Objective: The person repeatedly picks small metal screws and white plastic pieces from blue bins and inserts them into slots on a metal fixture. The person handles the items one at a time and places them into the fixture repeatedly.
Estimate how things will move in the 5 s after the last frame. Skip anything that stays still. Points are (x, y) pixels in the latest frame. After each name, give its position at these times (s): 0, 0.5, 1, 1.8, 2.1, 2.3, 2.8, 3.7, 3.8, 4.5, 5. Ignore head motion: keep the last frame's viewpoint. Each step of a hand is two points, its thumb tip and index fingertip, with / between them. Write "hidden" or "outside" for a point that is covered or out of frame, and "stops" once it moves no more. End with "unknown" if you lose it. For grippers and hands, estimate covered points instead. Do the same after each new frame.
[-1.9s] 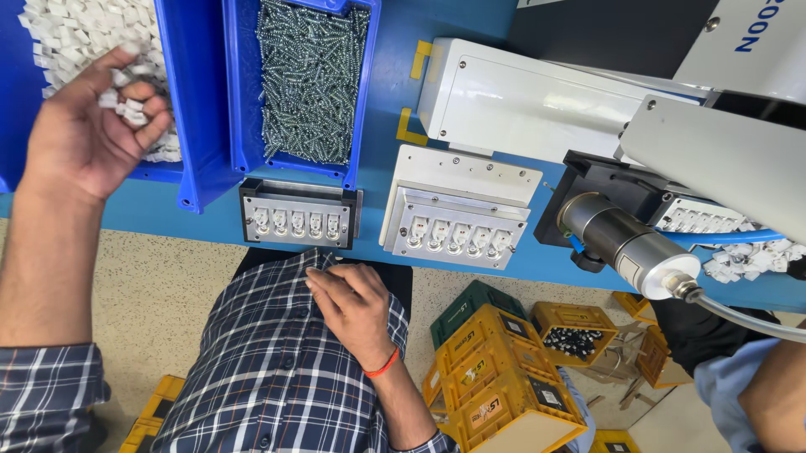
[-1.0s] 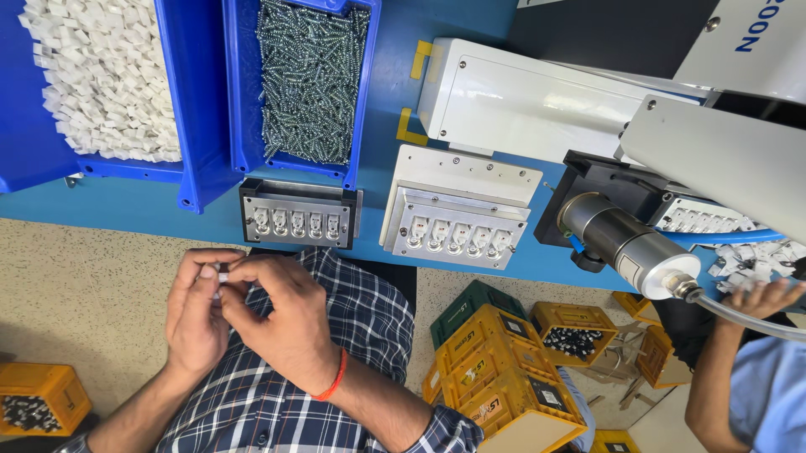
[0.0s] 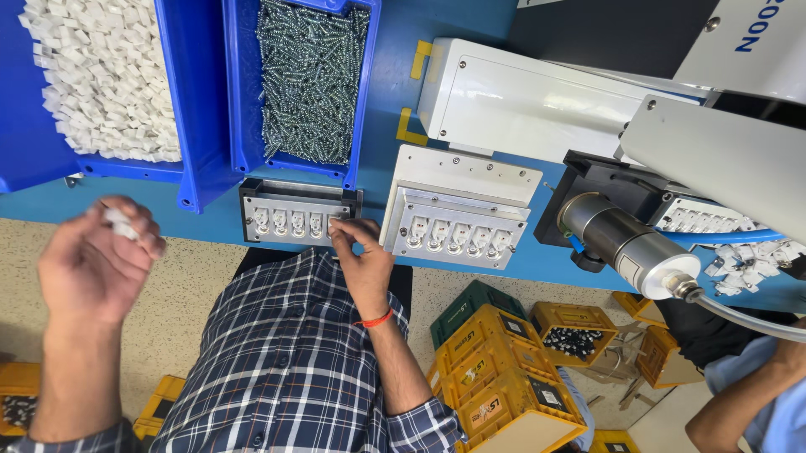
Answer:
handful of white plastic pieces: (120, 223) (233, 266) (272, 288) (239, 264) (242, 261) (251, 261) (253, 262) (245, 251) (245, 253) (229, 260) (229, 255)
small white plastic piece: hidden hidden (282, 276) (315, 224) (314, 225) (315, 224) (316, 222) hidden hidden hidden hidden
small white plastic piece: hidden hidden hidden hidden hidden hidden (268, 258) (295, 222) hidden hidden hidden
left hand: (105, 215)/(127, 228) (234, 258)/(257, 253) (277, 281)/(291, 236) (236, 252)/(256, 249) (238, 257)/(255, 251) (245, 261)/(261, 251) (260, 257)/(279, 238) (234, 251)/(247, 242) (236, 250)/(248, 241) (226, 246)/(240, 236) (217, 241)/(232, 244)
right hand: (332, 232)/(332, 221) (331, 227)/(332, 215) (279, 287)/(277, 267) (314, 227)/(313, 219) (317, 224)/(314, 220) (309, 226)/(304, 215) (278, 259)/(275, 250) (289, 227)/(287, 212) (265, 248)/(264, 227) (279, 224)/(277, 217) (279, 218)/(274, 212)

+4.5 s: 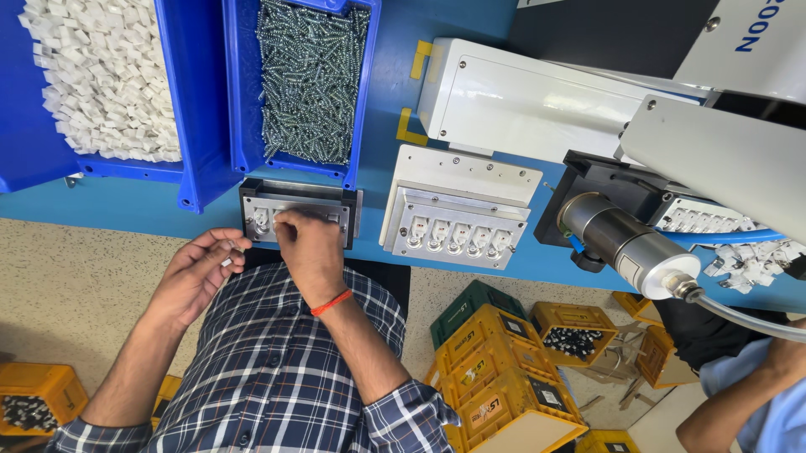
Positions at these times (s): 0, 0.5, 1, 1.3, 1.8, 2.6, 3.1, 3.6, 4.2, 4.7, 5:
handful of white plastic pieces: (228, 259) (228, 254) (166, 227) hidden hidden hidden hidden hidden hidden hidden hidden
white switch housing: (262, 220) (262, 220) (262, 220) hidden hidden (227, 223) (231, 231) (235, 241) (22, 217) hidden hidden
white switch housing: hidden hidden hidden hidden hidden (267, 231) (257, 239) (246, 246) (34, 220) hidden hidden
white switch housing: hidden hidden hidden hidden hidden hidden (291, 229) (232, 237) (12, 215) hidden hidden
white switch housing: hidden hidden hidden hidden hidden hidden (312, 224) (288, 259) (27, 230) hidden hidden
five-slot metal fixture plate: (296, 216) (296, 216) (296, 216) (296, 216) (296, 216) (296, 216) (296, 216) (296, 216) (296, 216) (311, 270) (582, 279)
left hand: (225, 245)/(239, 235) (216, 240)/(231, 244) (150, 211)/(167, 214) (90, 197)/(61, 175) (192, 244)/(192, 237) (237, 236)/(229, 217) (289, 240)/(281, 221) (209, 222)/(246, 218) outside/(19, 192) unknown
right hand: (278, 223)/(276, 217) (277, 217)/(273, 211) (266, 229)/(262, 221) (261, 220)/(256, 215) (257, 221)/(257, 219) (265, 240)/(271, 223) (316, 241)/(316, 227) (294, 266)/(291, 244) (231, 251)/(211, 221) (319, 271)/(309, 248) (578, 280)/(601, 274)

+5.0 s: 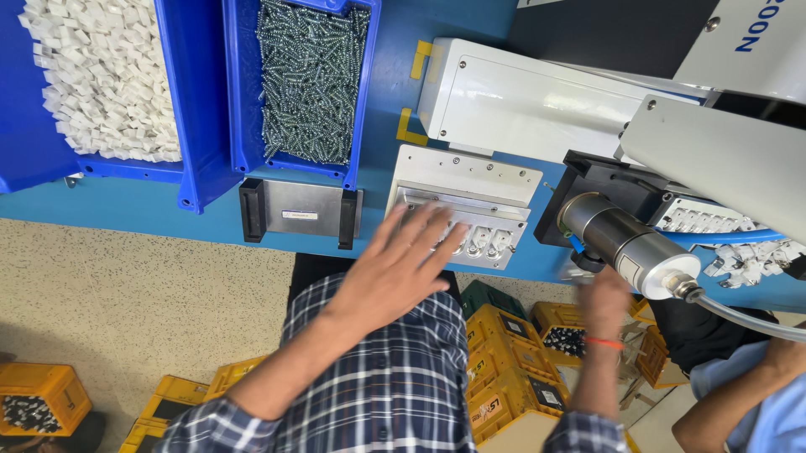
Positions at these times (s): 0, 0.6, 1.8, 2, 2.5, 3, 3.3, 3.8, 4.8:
five-slot metal fixture plate: (582, 272) hidden hidden hidden hidden hidden hidden (656, 253) hidden
five-slot metal fixture plate: (461, 237) (418, 300) (309, 222) stops
five-slot metal fixture plate: (705, 220) (701, 218) (467, 235) stops
bunch of small metal screws: hidden hidden hidden hidden hidden (313, 115) (303, 130) (298, 157) (254, 231)
left hand: (438, 277)/(447, 231) (387, 308)/(406, 268) (372, 278)/(405, 258) (378, 293)/(396, 262) (336, 244)/(320, 211) (328, 134)/(327, 116) (294, 128)/(296, 123) (290, 157)/(295, 155) (251, 236)/(259, 227)
right hand: (578, 273)/(601, 267) (708, 221)/(708, 201) (462, 278)/(496, 203) (583, 180)/(668, 133) (640, 122)/(681, 98) (562, 255)/(574, 244) (505, 284)/(511, 274) (392, 307)/(397, 292) (322, 257)/(325, 244)

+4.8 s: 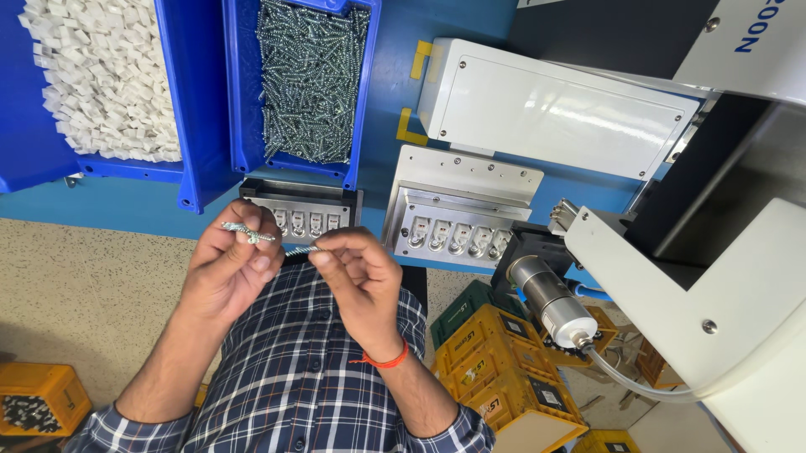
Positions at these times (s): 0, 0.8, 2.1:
bunch of small metal screws: (248, 232) (273, 202) (280, 247)
small metal screw: (301, 250) (266, 259) (309, 262)
left hand: (245, 238)/(253, 228) (259, 198)/(273, 204) (269, 241)/(280, 232)
right hand: (317, 258)/(320, 245) (285, 263)/(291, 250) (316, 270)/(324, 258)

